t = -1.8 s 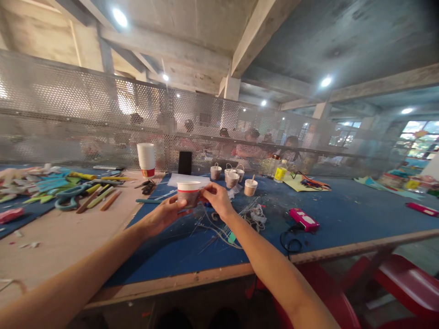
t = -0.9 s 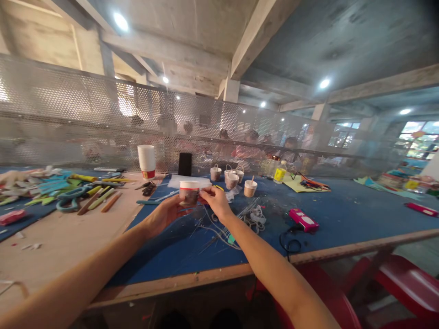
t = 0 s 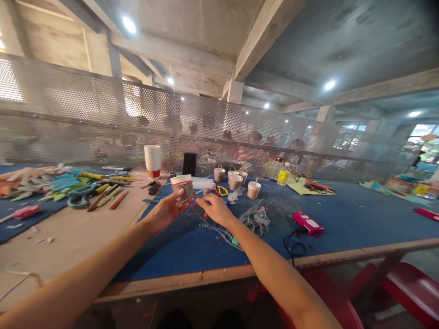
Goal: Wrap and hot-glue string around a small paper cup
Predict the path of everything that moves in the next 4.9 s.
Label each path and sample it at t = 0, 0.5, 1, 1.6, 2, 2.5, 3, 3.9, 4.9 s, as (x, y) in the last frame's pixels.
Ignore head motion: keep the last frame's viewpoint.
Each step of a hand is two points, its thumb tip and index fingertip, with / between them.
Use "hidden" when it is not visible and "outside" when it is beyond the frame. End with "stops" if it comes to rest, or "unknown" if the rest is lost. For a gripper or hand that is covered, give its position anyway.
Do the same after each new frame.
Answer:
small paper cup with red band: (182, 187) (185, 188) (184, 189) (186, 192) (187, 194) stops
blue hot glue gun: (221, 206) (224, 207) (225, 189) (221, 187) (216, 195) (214, 198) stops
left hand: (185, 192)/(190, 189) (187, 195)/(190, 191) (185, 194)/(189, 190) (188, 197)/(193, 193) (188, 201)/(193, 196) stops
right hand: (197, 199)/(199, 207) (225, 212)/(233, 212) (227, 196)/(229, 198) (220, 196)/(217, 198) (212, 202)/(211, 204) (209, 205)/(210, 203) (208, 206)/(212, 202) stops

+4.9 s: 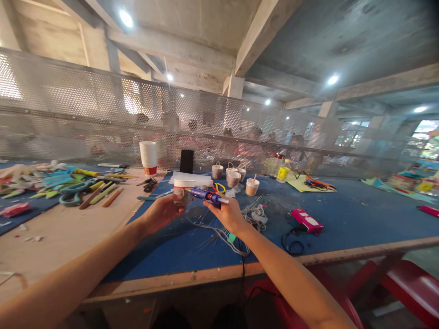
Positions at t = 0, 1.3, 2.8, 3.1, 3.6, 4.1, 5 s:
blue hot glue gun: (209, 196) (211, 195) (211, 195) (212, 194) (219, 188) (220, 200) (230, 208)
right hand: (205, 203)/(209, 198) (207, 202)/(211, 198) (207, 202)/(210, 198) (208, 201)/(210, 199) (219, 191)/(220, 196) (217, 203)/(229, 211) (191, 198)/(195, 198)

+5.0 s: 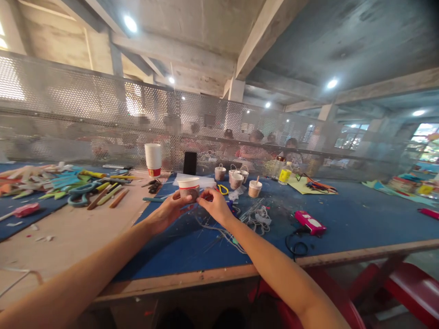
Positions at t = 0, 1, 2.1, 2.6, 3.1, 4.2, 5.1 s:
left hand: (192, 198)/(195, 190) (193, 198)/(200, 192) (195, 199)/(201, 194) stops
right hand: (198, 199)/(201, 199) (205, 191)/(205, 195) (206, 191)/(207, 196) (206, 191)/(208, 196) (206, 191)/(209, 196) (204, 193)/(204, 197) (204, 194)/(204, 197)

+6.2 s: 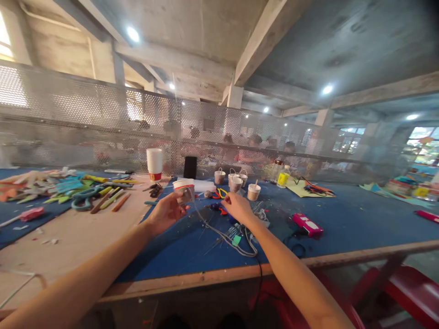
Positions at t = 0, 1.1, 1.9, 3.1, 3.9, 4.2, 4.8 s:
blue hot glue gun: (220, 208) (226, 185) (217, 199) stops
right hand: (223, 202)/(225, 203) (228, 190)/(225, 194) (212, 206)/(211, 201) (212, 207)/(215, 204) (213, 206)/(216, 201) stops

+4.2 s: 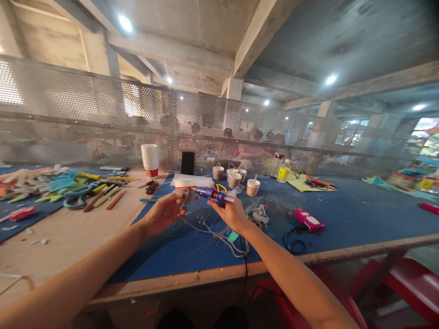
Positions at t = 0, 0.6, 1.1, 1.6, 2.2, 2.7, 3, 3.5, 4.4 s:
blue hot glue gun: (213, 196) (214, 194) (214, 194) (216, 192) (225, 192) (222, 195) (221, 197) (220, 204) hidden
right hand: (209, 202)/(213, 198) (209, 202)/(215, 198) (210, 201)/(215, 196) (211, 199)/(213, 202) (220, 196)/(222, 199) (218, 200)/(227, 208) (218, 201)/(230, 210) (219, 203)/(229, 208) (195, 197)/(198, 197)

